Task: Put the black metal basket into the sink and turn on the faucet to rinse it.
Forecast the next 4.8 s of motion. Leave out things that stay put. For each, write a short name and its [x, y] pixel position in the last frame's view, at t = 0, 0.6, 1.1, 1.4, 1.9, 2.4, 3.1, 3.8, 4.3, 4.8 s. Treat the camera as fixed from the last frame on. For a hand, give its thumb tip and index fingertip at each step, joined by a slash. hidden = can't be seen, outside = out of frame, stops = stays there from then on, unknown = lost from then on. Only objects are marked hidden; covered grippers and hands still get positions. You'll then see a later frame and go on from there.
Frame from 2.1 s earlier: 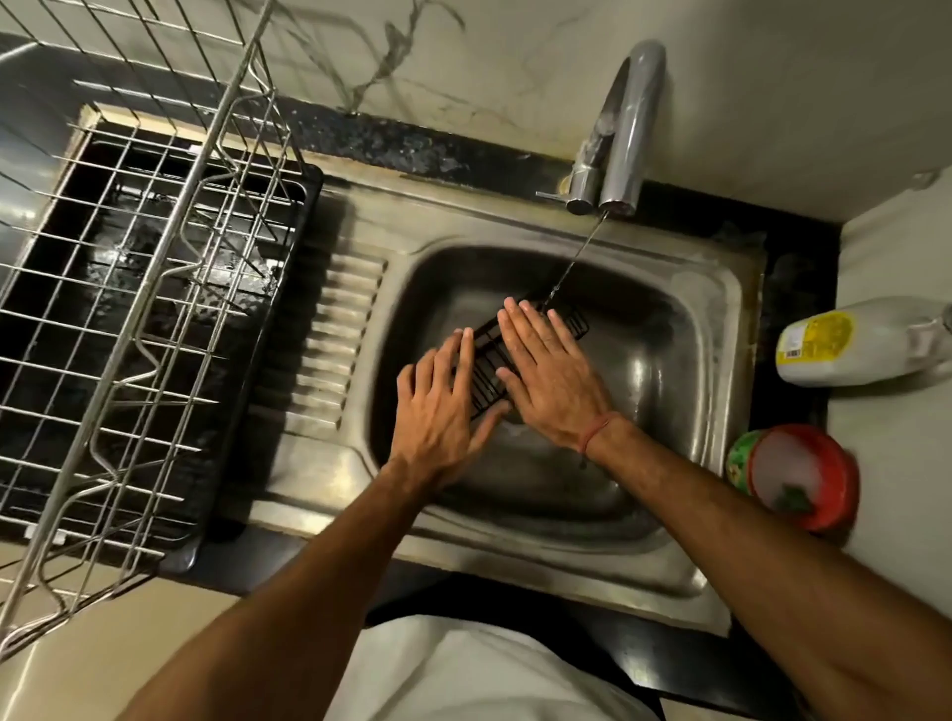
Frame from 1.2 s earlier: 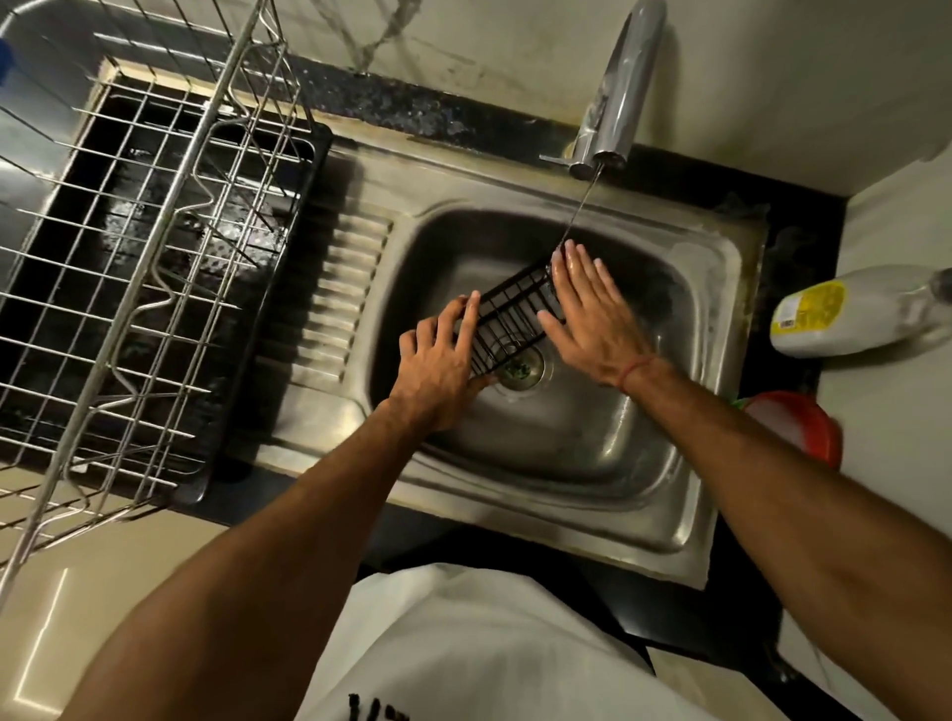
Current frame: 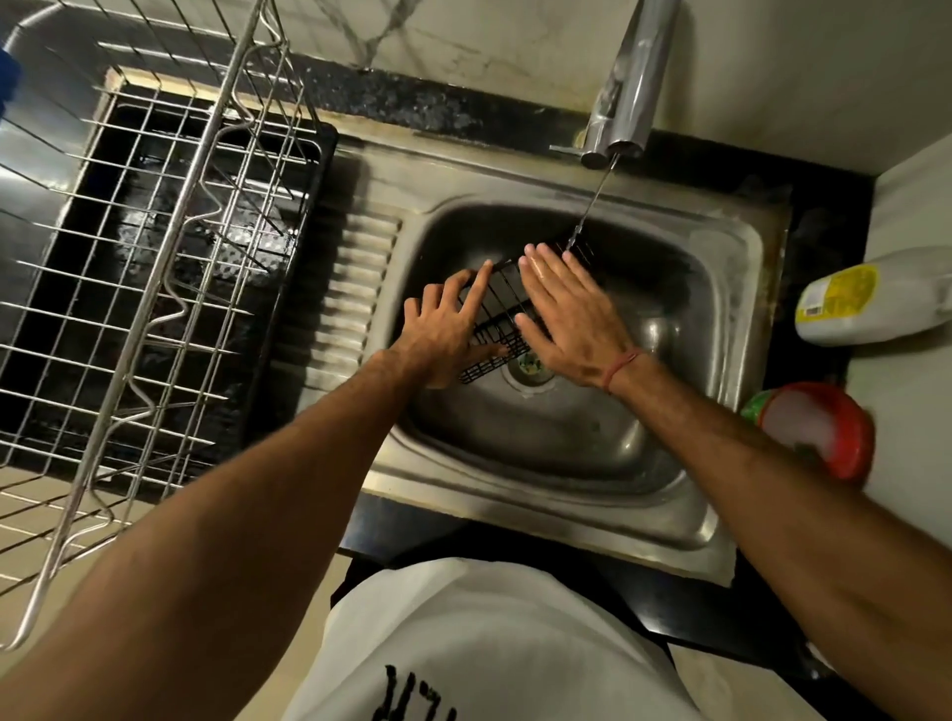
black wire basket: [507, 309] [516, 308] [525, 302] [529, 299] [540, 303] [555, 302] [574, 309] [580, 308] [578, 305] [548, 298]
left hand: [504, 352]/[486, 264] [505, 352]/[493, 263] [511, 349]/[509, 257] [509, 343]/[507, 249] [500, 327]/[480, 266] [524, 329]/[510, 243] [526, 323]/[496, 270] [523, 318]/[501, 269] [530, 329]/[496, 264] [516, 327]/[467, 257]
right hand: [521, 309]/[531, 255] [533, 302]/[538, 247] [537, 284]/[552, 234] [539, 288]/[558, 234] [492, 306]/[496, 263] [552, 285]/[580, 244] [521, 288]/[541, 250] [491, 285]/[500, 249] [545, 273]/[573, 241] [525, 289]/[547, 246]

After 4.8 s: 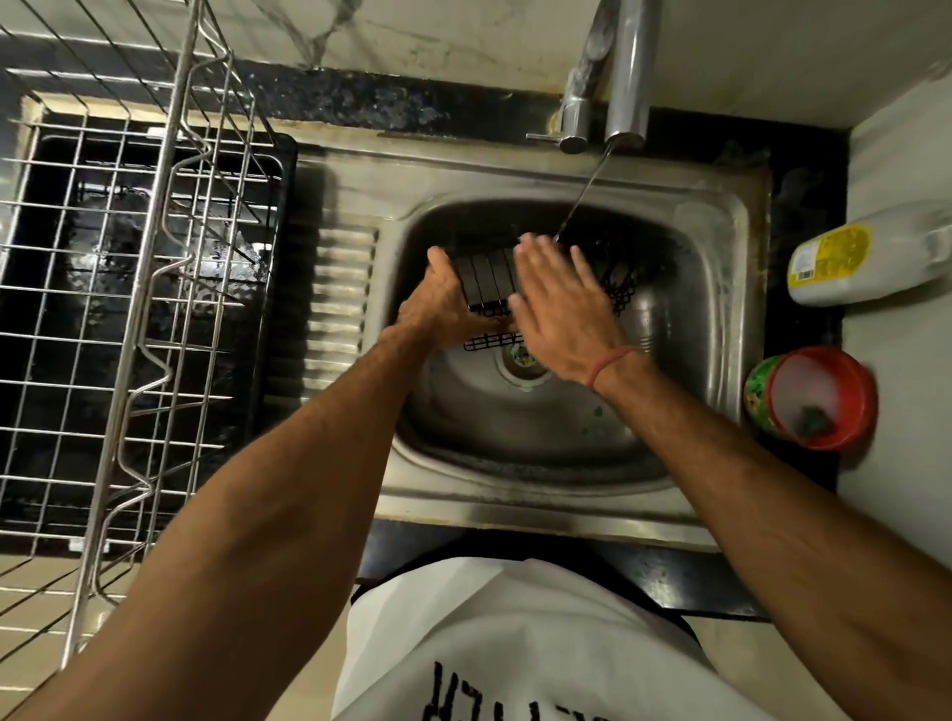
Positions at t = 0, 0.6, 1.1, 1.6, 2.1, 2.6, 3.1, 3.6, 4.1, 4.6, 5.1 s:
black wire basket: [540, 291] [527, 293] [524, 293] [517, 298] [508, 304] [501, 311] [507, 309] [522, 283] [503, 268] [500, 262] [503, 271]
left hand: [511, 325]/[450, 258] [508, 332]/[447, 272] [506, 334]/[443, 279] [501, 337]/[435, 286] [502, 352]/[429, 304] [504, 359]/[425, 325] [511, 351]/[421, 312] [511, 284]/[448, 220] [561, 251]/[519, 174] [558, 291]/[484, 196] [534, 291]/[489, 224]
right hand: [519, 287]/[535, 240] [549, 278]/[566, 231] [544, 269]/[559, 224] [546, 297]/[548, 244] [550, 279]/[565, 228] [526, 270]/[536, 223] [559, 267]/[555, 226] [513, 251]/[511, 212] [550, 207]/[543, 180] [565, 201]/[538, 205] [531, 246]/[542, 186]

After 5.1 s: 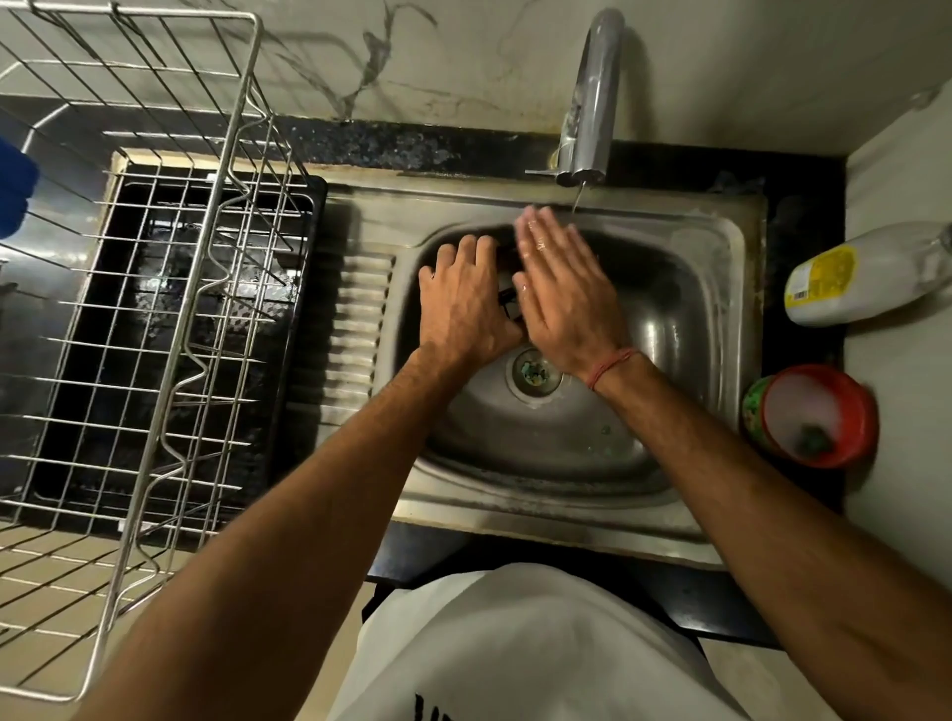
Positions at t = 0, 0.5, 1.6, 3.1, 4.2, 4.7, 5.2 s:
black wire basket: [503, 291] [505, 288] [521, 273] [583, 279] [545, 280] [532, 276] [535, 293]
left hand: [531, 310]/[490, 249] [537, 312]/[491, 247] [538, 285]/[516, 200] [584, 186]/[581, 229] [529, 183]/[537, 214] [503, 183]/[511, 212] [505, 199]/[513, 237]
right hand: [524, 269]/[534, 216] [537, 269]/[547, 215] [534, 263]/[542, 209] [615, 202]/[612, 235] [545, 183]/[552, 214] [544, 287]/[545, 230] [543, 202]/[544, 218]

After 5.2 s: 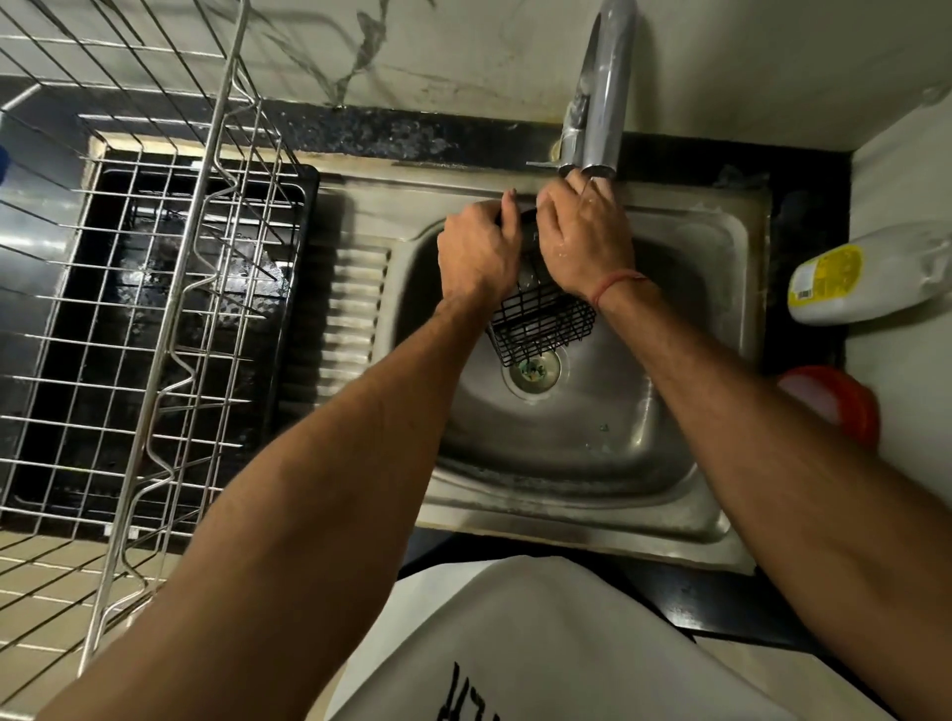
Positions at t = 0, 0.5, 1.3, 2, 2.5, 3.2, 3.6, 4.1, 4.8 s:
black wire basket: [535, 290] [555, 284] [561, 262] [538, 273] [567, 270] [546, 285] [556, 282] [589, 269] [528, 285]
left hand: [506, 192]/[514, 231] [534, 186]/[530, 200] [552, 169]/[556, 194] [507, 180]/[523, 215] [567, 171]/[571, 210] [494, 198]/[510, 235] [515, 192]/[528, 228] [574, 170]/[577, 196] [522, 185]/[527, 233]
right hand: [546, 196]/[545, 212] [563, 174]/[572, 205] [612, 177]/[606, 205] [527, 177]/[535, 210] [591, 176]/[590, 202] [548, 212]/[551, 194] [557, 175]/[566, 207] [635, 191]/[635, 227] [530, 182]/[544, 219]

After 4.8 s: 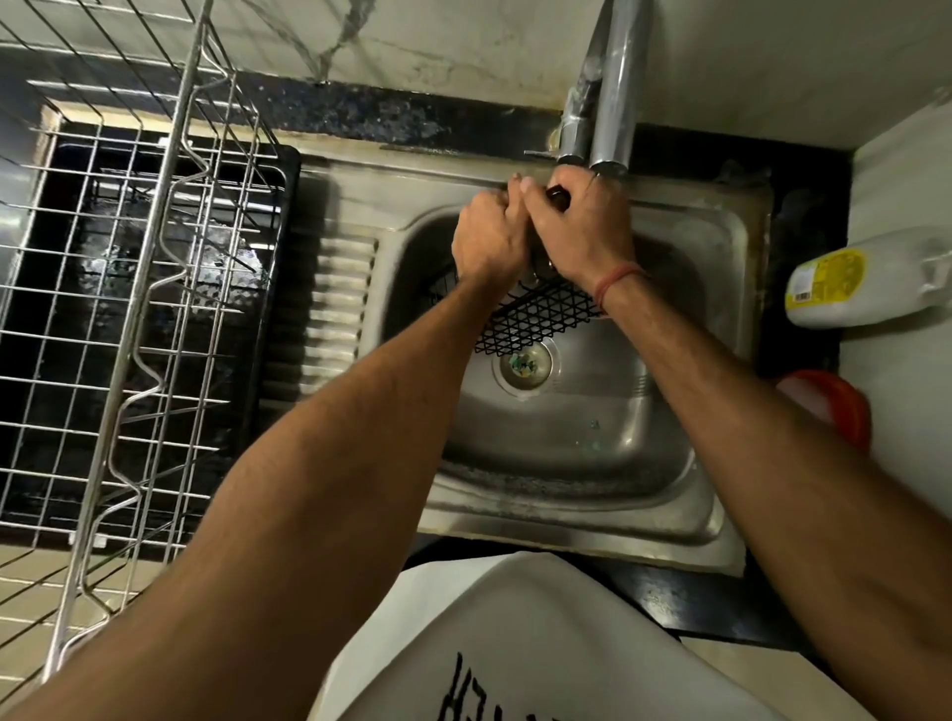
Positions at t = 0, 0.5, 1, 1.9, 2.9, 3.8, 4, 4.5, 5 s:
black wire basket: [524, 282] [524, 299] [501, 308] [515, 311] [509, 308] [523, 303] [534, 295] [543, 290] [547, 289]
left hand: [519, 175]/[524, 227] [486, 262]/[462, 295] [514, 359]/[453, 306] [521, 356]/[467, 304] [525, 354]/[465, 287] [480, 350]/[454, 259] [486, 345]/[461, 252] [489, 324]/[474, 236] [494, 330]/[486, 230]
right hand: [529, 174]/[543, 214] [552, 191]/[569, 239] [532, 245]/[536, 230] [553, 295]/[564, 239] [546, 311]/[547, 249] [516, 318]/[549, 258] [561, 297]/[592, 244] [522, 295]/[534, 245] [538, 289]/[553, 237]

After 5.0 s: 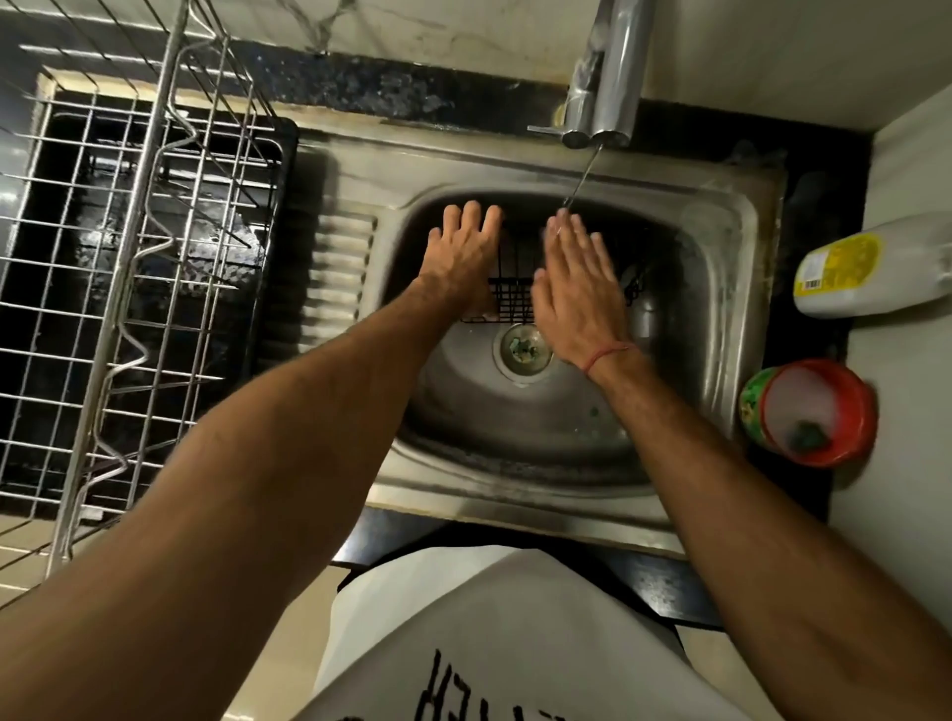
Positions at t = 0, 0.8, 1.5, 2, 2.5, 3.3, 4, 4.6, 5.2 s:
black wire basket: [549, 272] [568, 277] [585, 279] [584, 284] [518, 271] [505, 254] [507, 252] [514, 247] [516, 240]
left hand: [494, 313]/[487, 210] [500, 318]/[471, 220] [508, 296]/[486, 217] [504, 307]/[493, 212] [455, 303]/[432, 206] [552, 303]/[532, 196] [530, 292]/[506, 192] [517, 280]/[505, 171] [527, 263]/[512, 152]
right hand: [539, 271]/[556, 218] [571, 284]/[598, 234] [510, 279]/[513, 229] [600, 263]/[637, 227] [552, 272]/[568, 227] [554, 219]/[539, 205] [529, 242]/[554, 178] [551, 291]/[577, 223] [521, 284]/[537, 220]

